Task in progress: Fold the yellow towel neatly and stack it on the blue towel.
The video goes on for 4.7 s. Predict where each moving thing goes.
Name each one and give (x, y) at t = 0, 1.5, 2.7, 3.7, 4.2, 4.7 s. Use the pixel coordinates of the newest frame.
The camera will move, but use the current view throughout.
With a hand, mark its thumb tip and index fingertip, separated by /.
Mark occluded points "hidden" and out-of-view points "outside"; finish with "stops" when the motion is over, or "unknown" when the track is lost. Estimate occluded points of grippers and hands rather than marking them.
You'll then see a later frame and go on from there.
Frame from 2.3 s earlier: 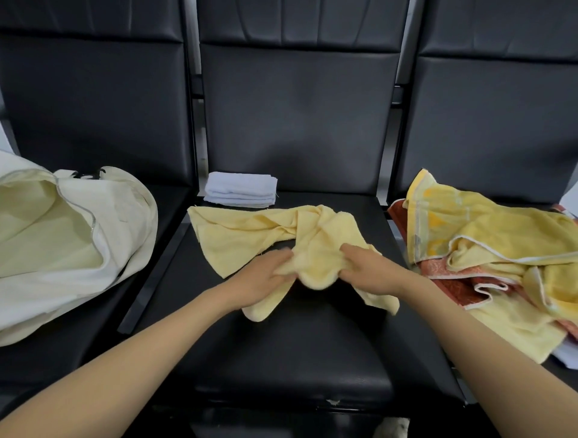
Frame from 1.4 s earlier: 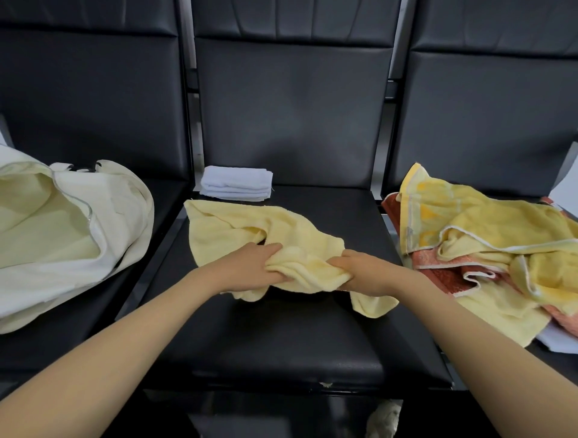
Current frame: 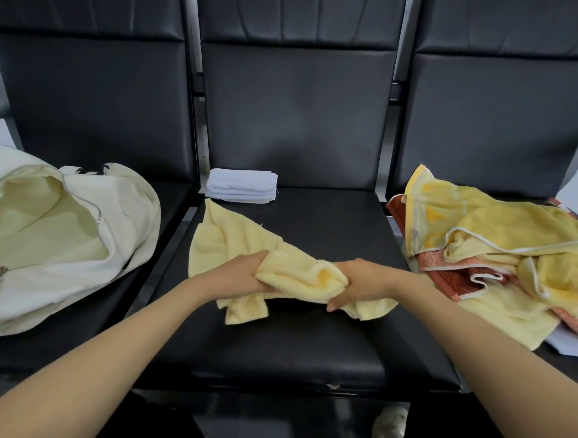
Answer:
plain pale yellow towel: (280, 268) (299, 267) (312, 170) (308, 258) (301, 258) (305, 263)
left hand: (287, 288)/(290, 263) (265, 290)/(260, 282) (237, 159)/(247, 141) (273, 248)/(255, 247) (293, 238)/(300, 218) (249, 230)/(245, 233)
right hand: (325, 305)/(310, 278) (340, 290)/(339, 279) (386, 152)/(384, 139) (343, 256)/(355, 259) (305, 257)/(296, 232) (361, 249)/(361, 244)

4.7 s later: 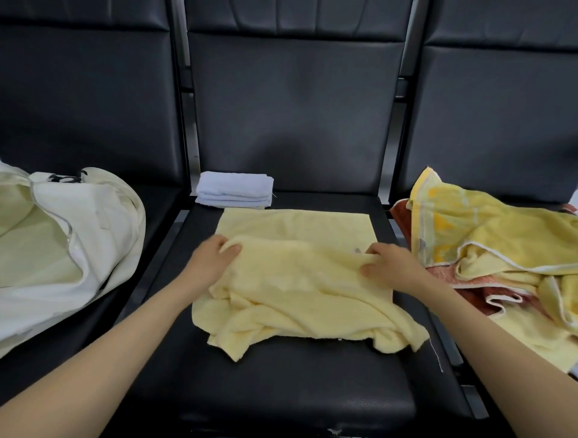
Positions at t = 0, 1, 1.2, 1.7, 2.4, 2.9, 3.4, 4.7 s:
plain pale yellow towel: (303, 280) (310, 299) (305, 295) (302, 309) (307, 308) (322, 241) (335, 186) (308, 308)
left hand: (241, 244)/(237, 248) (225, 221)/(230, 223) (224, 207)/(221, 205) (241, 233)/(226, 222) (237, 238)/(237, 235) (199, 96)/(189, 127) (126, 25)/(145, 63) (187, 268)/(194, 277)
right hand: (365, 264)/(365, 258) (380, 235)/(385, 236) (373, 221)/(373, 223) (366, 240)/(372, 237) (395, 258)/(391, 257) (503, 122)/(494, 123) outside (415, 278)/(414, 282)

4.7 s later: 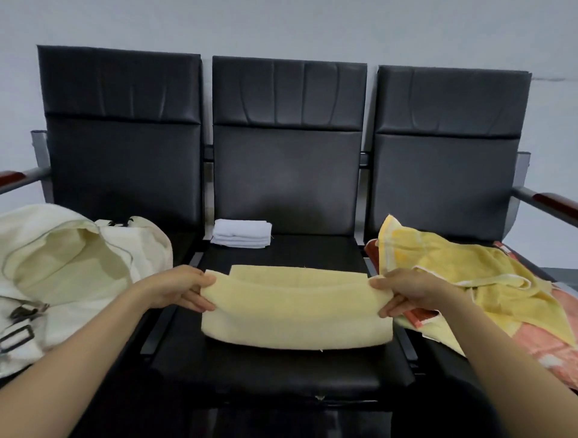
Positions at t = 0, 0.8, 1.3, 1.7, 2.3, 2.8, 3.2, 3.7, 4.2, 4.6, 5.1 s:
plain pale yellow towel: (298, 307) (296, 297) (288, 293) (280, 288) (295, 304) (289, 291) (297, 302) (291, 299) (292, 300) (293, 299) (291, 268)
left hand: (216, 280)/(219, 288) (240, 257)/(236, 267) (236, 278)/(229, 272) (255, 256)/(258, 236) (311, 289)/(308, 265) (291, 247)/(292, 222) (296, 277)/(295, 271) (263, 283)/(253, 272) (270, 285)/(255, 290) (278, 282)/(276, 284) (273, 249)/(285, 243)
right hand: (368, 283)/(370, 289) (356, 268)/(360, 268) (314, 306)/(310, 286) (275, 318)/(275, 295) (321, 272)/(315, 293) (317, 269)/(312, 291) (311, 292)/(315, 289) (306, 298)/(305, 288) (314, 298)/(318, 289) (315, 294)/(318, 291) (322, 252)/(294, 269)

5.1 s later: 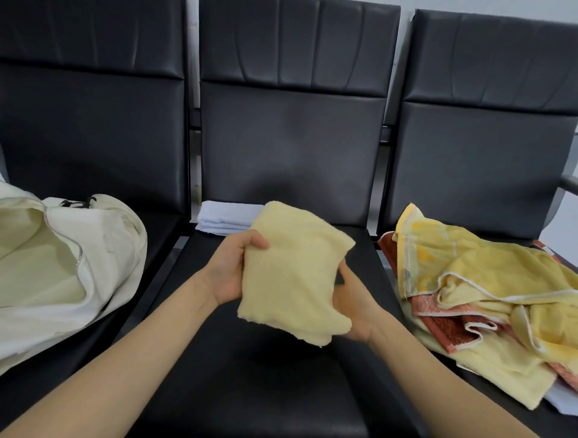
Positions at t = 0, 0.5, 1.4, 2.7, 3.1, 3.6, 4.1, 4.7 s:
plain pale yellow towel: (294, 274) (291, 273) (282, 278) (287, 278) (293, 269) (295, 271) (242, 187) (232, 198)
left hand: (271, 249)/(286, 240) (264, 252)/(254, 232) (298, 264)/(295, 210) (262, 279)/(268, 242) (253, 265)/(259, 252) (272, 262)/(271, 259) (221, 185)/(217, 185) (212, 206)/(211, 191)
right hand: (334, 253)/(297, 273) (329, 261)/(321, 240) (298, 283)/(290, 276) (311, 281)/(310, 248) (322, 273)/(326, 254) (323, 262)/(318, 258) (266, 189)/(285, 173) (254, 207)/(253, 196)

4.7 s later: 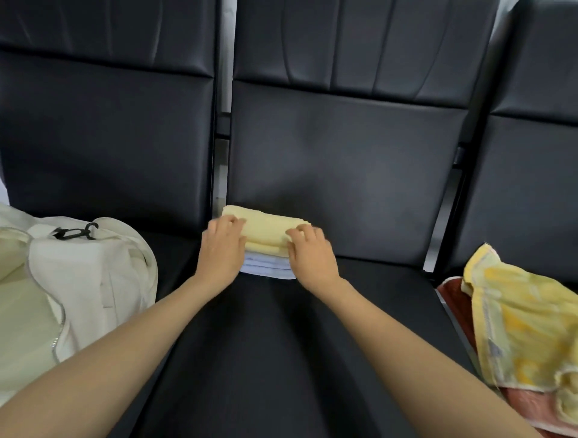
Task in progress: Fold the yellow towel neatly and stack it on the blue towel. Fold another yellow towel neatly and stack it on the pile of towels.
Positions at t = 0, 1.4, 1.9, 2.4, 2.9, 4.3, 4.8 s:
patterned yellow towel with white trim: (533, 321) (523, 330) (519, 333) (473, 337) (388, 279) (331, 317) (312, 323)
left hand: (239, 238)/(239, 218) outside outside outside outside (348, 420)/(349, 391) (254, 350)/(261, 344)
right hand: (292, 243)/(291, 227) outside outside outside outside (417, 387)/(405, 362) outside

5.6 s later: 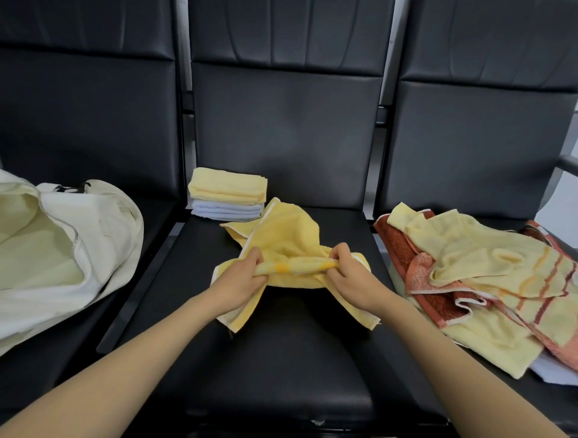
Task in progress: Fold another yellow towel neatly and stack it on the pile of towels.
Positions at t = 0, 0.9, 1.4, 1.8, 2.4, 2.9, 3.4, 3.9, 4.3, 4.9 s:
patterned yellow towel with white trim: (291, 257) (292, 262) (297, 274) (305, 273) (305, 253) (307, 270) (303, 190) (295, 307) (291, 307) (295, 325)
left hand: (266, 273)/(259, 270) (282, 273)/(284, 261) (284, 308)/(277, 285) (299, 274)/(300, 257) (267, 228)/(266, 201) (239, 160)/(233, 147) (237, 189)/(236, 183) (241, 349)/(239, 314) (254, 286)/(247, 290) (249, 269)/(243, 270)
right hand: (328, 266)/(330, 263) (322, 262)/(329, 266) (336, 256)/(334, 252) (332, 265)/(323, 251) (373, 231)/(383, 217) (385, 182)/(393, 162) (367, 190)/(366, 175) (339, 338)/(339, 322) (328, 297)/(331, 282) (352, 280)/(350, 277)

